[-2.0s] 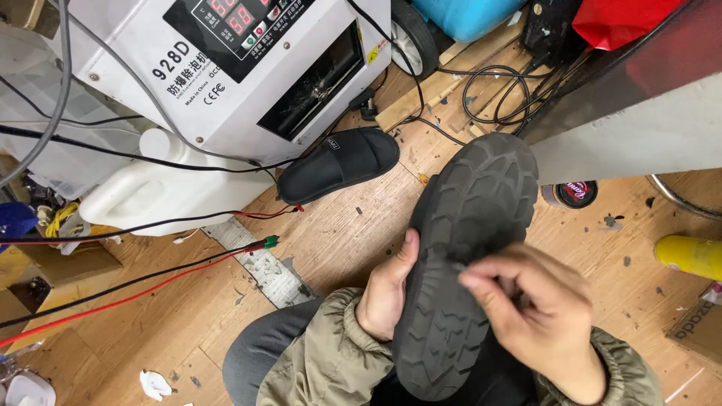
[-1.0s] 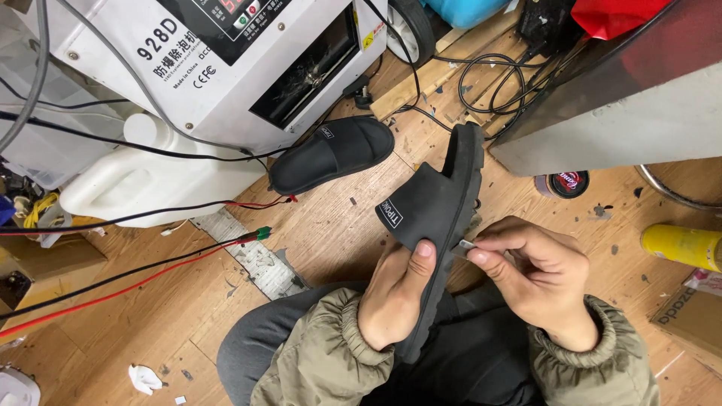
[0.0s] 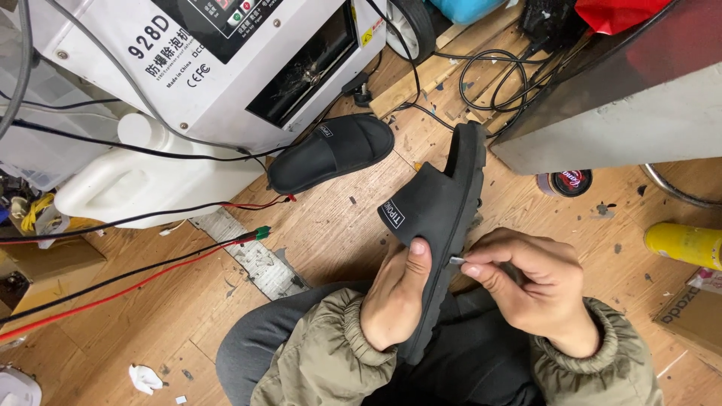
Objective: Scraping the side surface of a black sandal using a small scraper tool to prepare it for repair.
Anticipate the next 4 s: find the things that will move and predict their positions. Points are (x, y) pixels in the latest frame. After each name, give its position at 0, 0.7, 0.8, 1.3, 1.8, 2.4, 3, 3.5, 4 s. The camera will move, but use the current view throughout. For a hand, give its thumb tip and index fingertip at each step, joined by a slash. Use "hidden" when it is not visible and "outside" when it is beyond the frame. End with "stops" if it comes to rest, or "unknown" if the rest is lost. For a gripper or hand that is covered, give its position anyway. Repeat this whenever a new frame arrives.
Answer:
small metal scraper blade: (458, 261) (459, 252) (458, 252) (448, 269) (440, 283) (446, 266) (440, 286) (506, 253) (463, 274)
left hand: (418, 244)/(444, 259) (422, 245)/(446, 238) (420, 247)/(448, 239) (415, 243)/(436, 227) (413, 242)/(435, 224) (413, 239)/(431, 217) (413, 239)/(432, 219) (423, 245)/(448, 226) (433, 251)/(453, 234)
right hand: (464, 263)/(472, 261) (463, 262)/(471, 259) (466, 262)/(471, 259) (457, 271)/(462, 271) (451, 279)/(456, 279) (448, 277)/(455, 278) (450, 285)/(457, 282) (505, 252)/(529, 252) (470, 285)/(475, 280)

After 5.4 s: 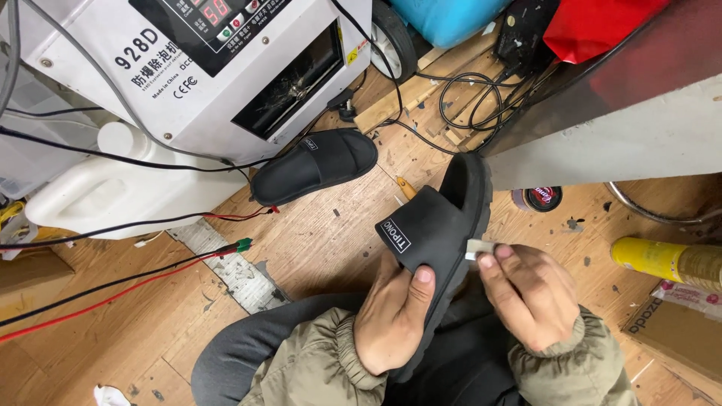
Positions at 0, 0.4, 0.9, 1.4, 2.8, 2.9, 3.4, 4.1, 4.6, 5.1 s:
black slide sandal: (440, 250) (429, 236) (436, 243) (442, 247) (450, 268) (449, 268) (448, 264) (451, 266) (450, 267) (440, 261)
small metal scraper blade: (479, 249) (466, 275) (488, 253) (502, 235) (507, 249) (506, 248) (500, 261) (505, 255) (507, 253) (481, 274)
left hand: (424, 272)/(440, 252) (433, 281)/(427, 258) (437, 288)/(432, 263) (442, 294)/(436, 265) (434, 306)/(444, 269) (433, 307)/(445, 269) (431, 306)/(444, 274) (433, 307)/(447, 276) (431, 303)/(445, 273) (424, 297)/(439, 268)
right hand: (478, 266)/(482, 266) (470, 282)/(476, 279) (479, 269)/(484, 268) (495, 250)/(499, 255) (520, 264)/(521, 249) (522, 263)/(522, 251) (517, 271)/(513, 257) (523, 269)/(522, 256) (521, 270)/(523, 256) (490, 288)/(492, 278)

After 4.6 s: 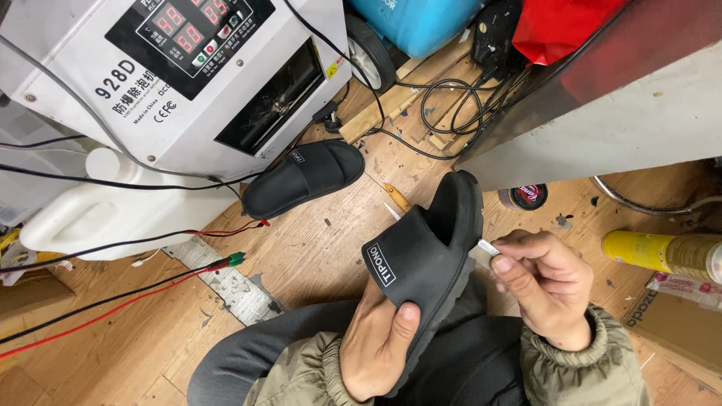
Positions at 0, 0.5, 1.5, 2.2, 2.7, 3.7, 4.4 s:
black slide sandal: (429, 268) (419, 264) (416, 273) (408, 277) (410, 286) (412, 284) (419, 289)
small metal scraper blade: (485, 251) (461, 274) (459, 270) (439, 296) (458, 278) (466, 279) (483, 277)
left hand: (409, 305)/(427, 275) (403, 299)/(421, 270) (411, 336)/(417, 268) (405, 333)/(408, 263) (407, 352)/(413, 273) (417, 362)/(405, 278) (421, 370)/(408, 284)
right hand: (500, 268)/(500, 253) (470, 287)/(471, 278) (465, 275)/(479, 275) (445, 298)/(453, 294) (461, 280)/(467, 282) (469, 282)/(477, 284) (479, 286)/(491, 286)

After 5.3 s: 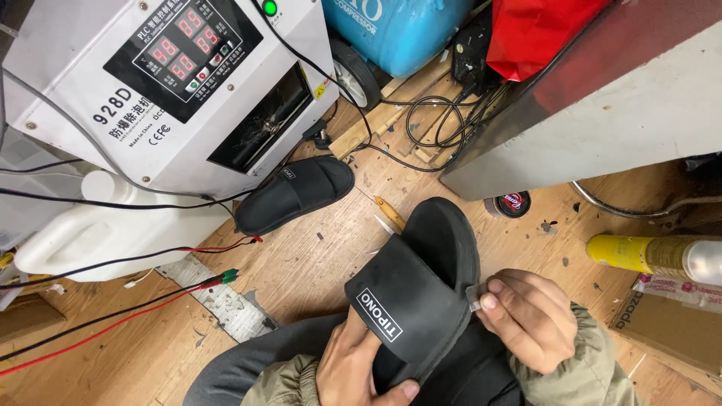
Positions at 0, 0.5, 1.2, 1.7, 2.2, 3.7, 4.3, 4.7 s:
black slide sandal: (420, 299) (423, 302) (429, 310) (433, 312) (449, 317) (445, 367) (415, 305) (408, 299)
small metal scraper blade: (476, 297) (495, 283) (514, 281) (511, 292) (524, 240) (521, 215) (424, 300) (431, 290)
left hand: (413, 381)/(399, 302) (408, 387)/(400, 309) (401, 395)/(397, 317) (398, 391)/(399, 314) (407, 375)/(407, 304) outside/(428, 304) (406, 365)/(395, 277) (406, 367)/(381, 275)
right hand: (480, 293)/(491, 292) (493, 288)/(506, 285) (510, 283)/(525, 276) (509, 301)/(526, 287) (520, 250)/(530, 244) (522, 231)/(532, 225) (437, 314)/(440, 306) (442, 301)/(444, 296)

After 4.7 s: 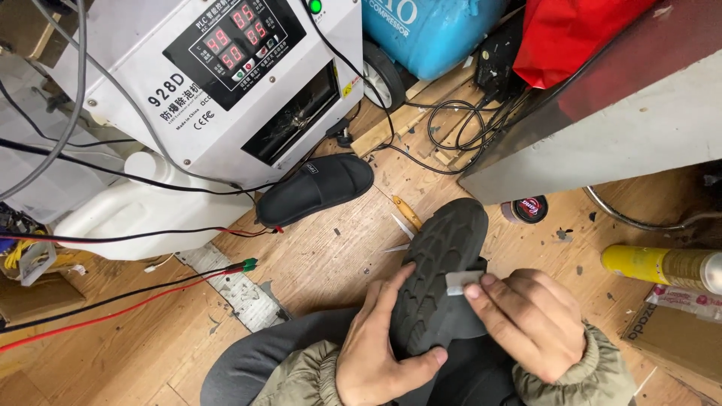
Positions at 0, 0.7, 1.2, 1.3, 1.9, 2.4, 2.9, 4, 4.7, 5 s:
black slide sandal: (438, 291) (444, 296) (452, 301) (452, 300) (454, 303) (454, 312) (458, 311) (471, 316) stops
small metal scraper blade: (463, 282) (467, 285) (503, 251) (488, 280) (510, 259) (473, 295) (484, 262) (501, 261) (531, 254) (532, 239)
left hand: (436, 355)/(411, 267) (438, 360)/(416, 270) (443, 366)/(422, 273) (442, 366)/(422, 274) (442, 368)/(421, 274) (438, 370)/(430, 282) (437, 367)/(433, 285) (447, 377)/(444, 288) (450, 384)/(442, 285) (451, 388)/(445, 287)
right hand: (473, 293)/(477, 287) (478, 298)/(480, 290) (505, 262)/(515, 269) (499, 277)/(508, 282) (513, 264)/(522, 271) (486, 290)/(496, 293) (490, 266)/(498, 270) (515, 264)/(516, 258) (539, 259)/(547, 252) (542, 248)/(544, 238)

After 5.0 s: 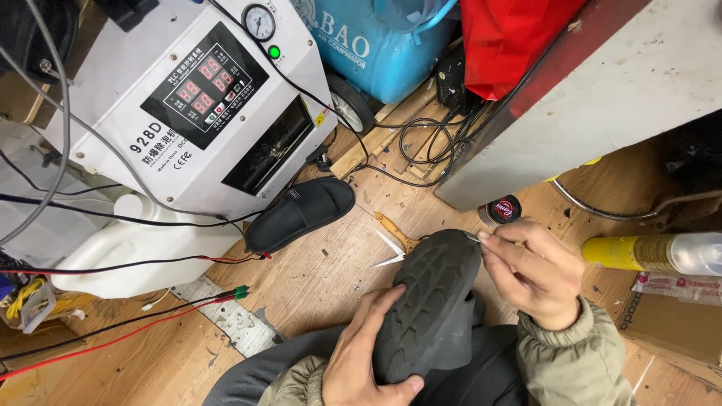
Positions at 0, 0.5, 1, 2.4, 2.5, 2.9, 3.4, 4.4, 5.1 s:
black slide sandal: (430, 309) (418, 302) (394, 318) (366, 295) (366, 291) (367, 292) (364, 290) (366, 294) (377, 306)
small metal scraper blade: (474, 237) (446, 232) (398, 272) (396, 321) (392, 324) (391, 304) (389, 306) (379, 308) (379, 289)
left hand: (414, 380)/(405, 289) (416, 344)/(371, 262) (421, 367)/(378, 272) (392, 331)/(366, 268) (389, 329)/(361, 266) (388, 332)/(359, 262) (382, 327)/(356, 255) (391, 335)/(348, 244) (405, 333)/(373, 250)
right hand: (484, 244)/(483, 235) (446, 246)/(443, 240) (401, 281)/(405, 277) (408, 309)/(399, 314) (406, 312)/(397, 317) (404, 301)/(397, 301) (403, 302)/(396, 304) (390, 301)/(383, 306) (388, 287)/(385, 295)

